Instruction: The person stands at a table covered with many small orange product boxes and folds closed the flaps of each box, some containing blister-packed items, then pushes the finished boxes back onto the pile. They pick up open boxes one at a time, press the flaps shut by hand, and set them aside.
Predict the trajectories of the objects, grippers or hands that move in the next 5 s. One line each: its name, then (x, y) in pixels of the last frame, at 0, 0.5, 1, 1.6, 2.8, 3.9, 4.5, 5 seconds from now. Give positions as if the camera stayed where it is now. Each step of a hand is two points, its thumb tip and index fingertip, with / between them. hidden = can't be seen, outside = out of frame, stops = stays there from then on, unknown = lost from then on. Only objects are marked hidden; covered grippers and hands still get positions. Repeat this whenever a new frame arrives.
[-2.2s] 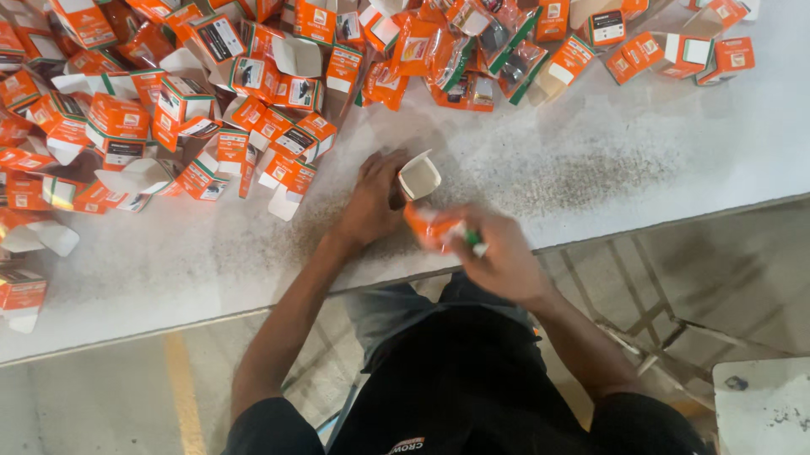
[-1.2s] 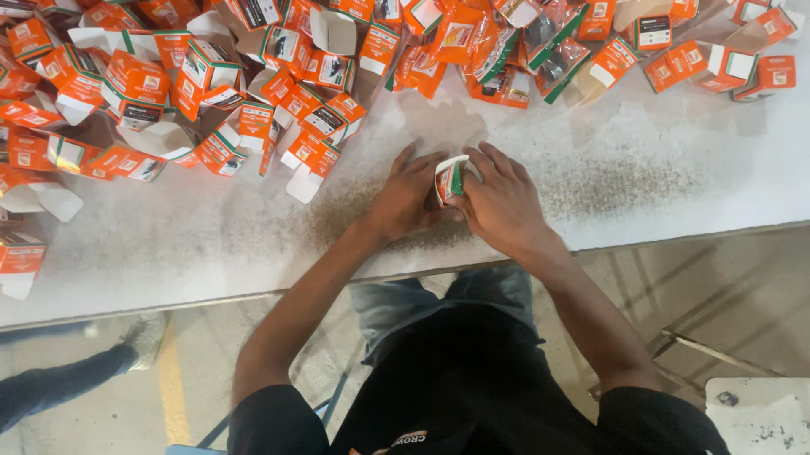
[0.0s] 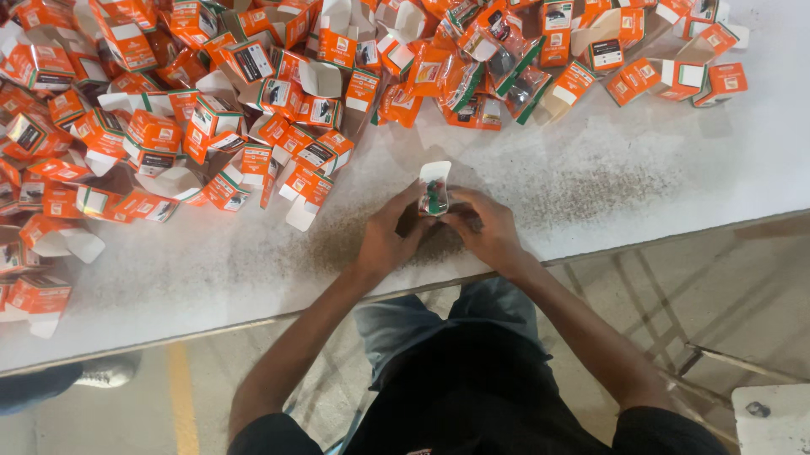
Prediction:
small orange box: (434, 195) (431, 195) (435, 202) (434, 209) (491, 190) (563, 117) stops
small orange box: (324, 152) (324, 152) (324, 152) (324, 152) (327, 151) (458, 213) stops
orange and green plastic packet: (437, 71) (437, 71) (437, 71) (437, 71) (437, 71) (505, 218) (456, 222) (459, 223)
left hand: (429, 222)/(419, 186) (433, 214)/(429, 196) (427, 226)/(432, 207) (425, 233)/(427, 216) (326, 189)/(327, 160) (462, 246)/(461, 197) (473, 244)/(466, 192) (465, 247)/(469, 196)
right hand: (441, 216)/(446, 187) (443, 226)/(436, 193) (446, 225)/(444, 204) (450, 226)/(442, 200) (485, 202)/(482, 182) (505, 224)/(518, 196) (474, 232)/(472, 210) (476, 214)/(479, 205)

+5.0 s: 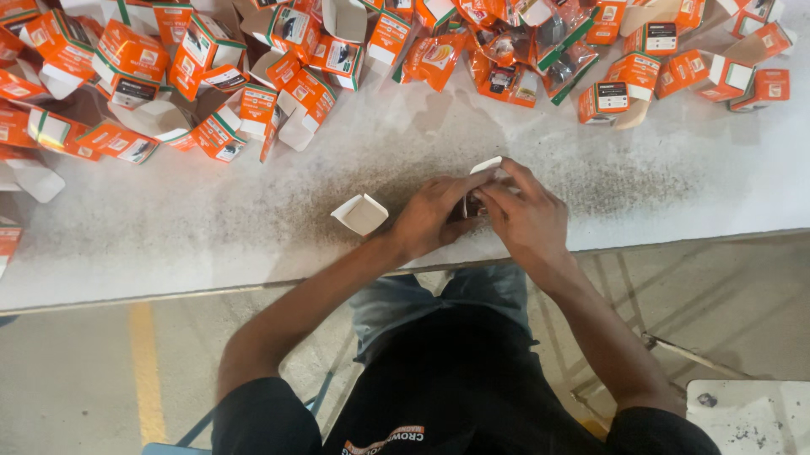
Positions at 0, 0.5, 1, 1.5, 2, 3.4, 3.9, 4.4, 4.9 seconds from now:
small orange box: (478, 192) (474, 195) (475, 190) (477, 180) (474, 183) (472, 190) (637, 144) (736, 127) (736, 127)
small orange box: (362, 215) (362, 215) (362, 215) (362, 215) (362, 215) (362, 215) (362, 215) (431, 214) (478, 166)
orange and green plastic packet: hidden hidden hidden hidden hidden hidden hidden outside (511, 173)
left hand: (474, 227)/(489, 175) (470, 219)/(458, 174) (455, 222)/(470, 187) (453, 204)/(474, 177) (457, 198)/(469, 180) (455, 210)/(463, 198) (372, 210)/(298, 174) (432, 219)/(408, 181) (469, 193)/(466, 145)
right hand: (491, 194)/(495, 185) (464, 230)/(474, 196) (471, 217)/(475, 192) (481, 204)/(486, 180) (484, 197)/(489, 187) (485, 211)/(482, 204) (563, 159)/(577, 135) (520, 24)/outside (522, 158)/(555, 133)

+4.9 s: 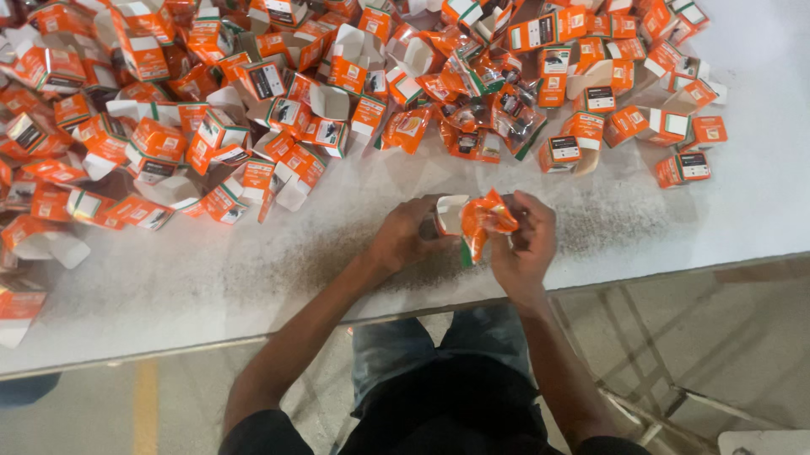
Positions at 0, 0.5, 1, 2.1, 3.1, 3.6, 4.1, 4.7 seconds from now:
small orange box: (449, 217) (458, 224) (448, 229) (462, 225) (456, 234) (456, 234) (458, 234) (584, 182)
orange and green plastic packet: (485, 222) (464, 231) (458, 231) hidden hidden hidden hidden hidden
orange and green plastic packet: (406, 128) (406, 128) (406, 128) (406, 128) (406, 128) (406, 128) (406, 128) (464, 233)
left hand: (453, 244)/(446, 201) (458, 255)/(455, 213) (467, 250)/(458, 209) (451, 251)/(458, 223) (447, 258)/(453, 240) (450, 259)/(446, 244) (440, 263)/(451, 244) (435, 217)/(439, 207)
right hand: (494, 209)/(518, 185) (467, 262)/(466, 227) (471, 233)/(473, 210) (465, 249)/(465, 221) (466, 258)/(464, 236) (471, 251)/(463, 239) (465, 258)/(464, 246) (473, 244)/(471, 211)

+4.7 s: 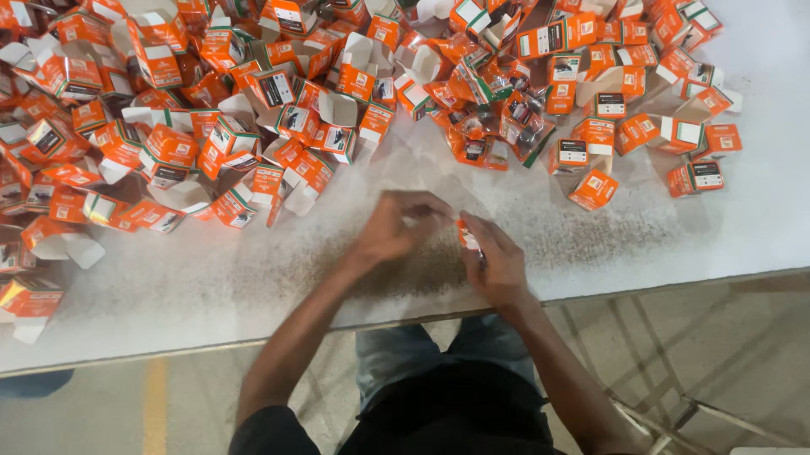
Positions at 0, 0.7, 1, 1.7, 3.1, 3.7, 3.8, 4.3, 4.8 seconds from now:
small orange box: (375, 123) (456, 211) (473, 213) (472, 205) (486, 227) (485, 227) (485, 225) (447, 181) (452, 186)
orange and green plastic packet: (471, 240) (482, 253) (488, 255) (518, 242) (485, 230) hidden hidden hidden hidden
left hand: (442, 223)/(446, 213) (408, 229)/(427, 216) (422, 227)/(441, 216) (478, 226)/(464, 182) (478, 256)/(483, 197) (484, 252)/(489, 218) (483, 252)/(487, 220) (448, 199)/(436, 175) (442, 210)/(443, 189)
right hand: (480, 250)/(478, 217) (468, 253)/(473, 244) (468, 248)/(472, 238) (514, 242)/(518, 215) (479, 248)/(486, 222) (492, 249)/(492, 219) (488, 246)/(489, 218) (465, 210)/(461, 197) (456, 203)/(451, 181)

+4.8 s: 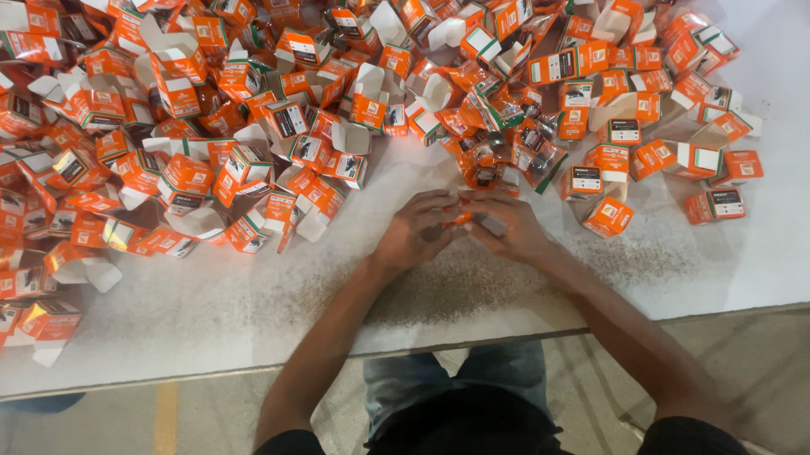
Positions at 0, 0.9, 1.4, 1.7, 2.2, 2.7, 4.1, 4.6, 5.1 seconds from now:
small orange box: (463, 212) (568, 211) stops
small orange box: (343, 167) (348, 169) (379, 193) (400, 210) (439, 232) (444, 227) (464, 249) (463, 247) (464, 241)
orange and green plastic packet: hidden (533, 148) (519, 175) (522, 211) (526, 269) (520, 276) hidden (470, 258) hidden
orange and green plastic packet: (489, 174) (489, 174) (482, 192) (479, 198) (518, 200) stops
left hand: (453, 234)/(454, 213) (382, 189)/(344, 154) (433, 237)/(432, 203) (422, 229)/(380, 185) (449, 253)/(436, 245) (444, 251)/(443, 239) (473, 283)/(483, 222) (471, 274)/(473, 217) (469, 265)/(468, 233)
right hand: (467, 227)/(462, 205) (494, 200)/(489, 173) (485, 195)/(484, 168) (494, 209)/(494, 170) (532, 256)/(533, 238) (529, 268)/(534, 246) (473, 262)/(474, 247) (461, 293)/(475, 243) (480, 269)/(475, 240)

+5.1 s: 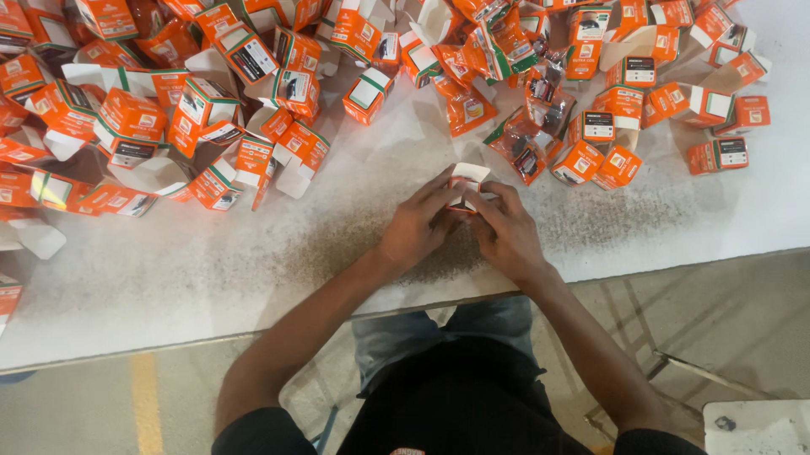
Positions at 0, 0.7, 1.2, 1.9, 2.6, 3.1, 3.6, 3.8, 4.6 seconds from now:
small orange box: (464, 192) (464, 203) (463, 205) (465, 210) (578, 195) stops
small orange box: (367, 96) (367, 96) (367, 96) (367, 96) (385, 135) (398, 156) (454, 189) (466, 203) (464, 213)
orange and green plastic packet: (467, 109) (467, 109) (467, 109) (467, 109) (460, 101) (489, 127) (514, 172) (476, 184) (471, 207)
left hand: (461, 217)/(462, 183) (436, 226)/(454, 212) (453, 230)/(460, 208) (436, 220)/(449, 203) (390, 148)/(380, 104) (424, 174)/(406, 156) (457, 220)/(463, 149) (470, 234)/(477, 148) (473, 236)/(483, 158)
right hand: (472, 221)/(469, 191) (471, 223)/(480, 216) (469, 219)/(471, 202) (469, 227)/(474, 214) (452, 152)/(445, 102) (505, 173)/(513, 127) (508, 204)/(524, 186) (482, 212)/(495, 191) (482, 232)/(480, 184)

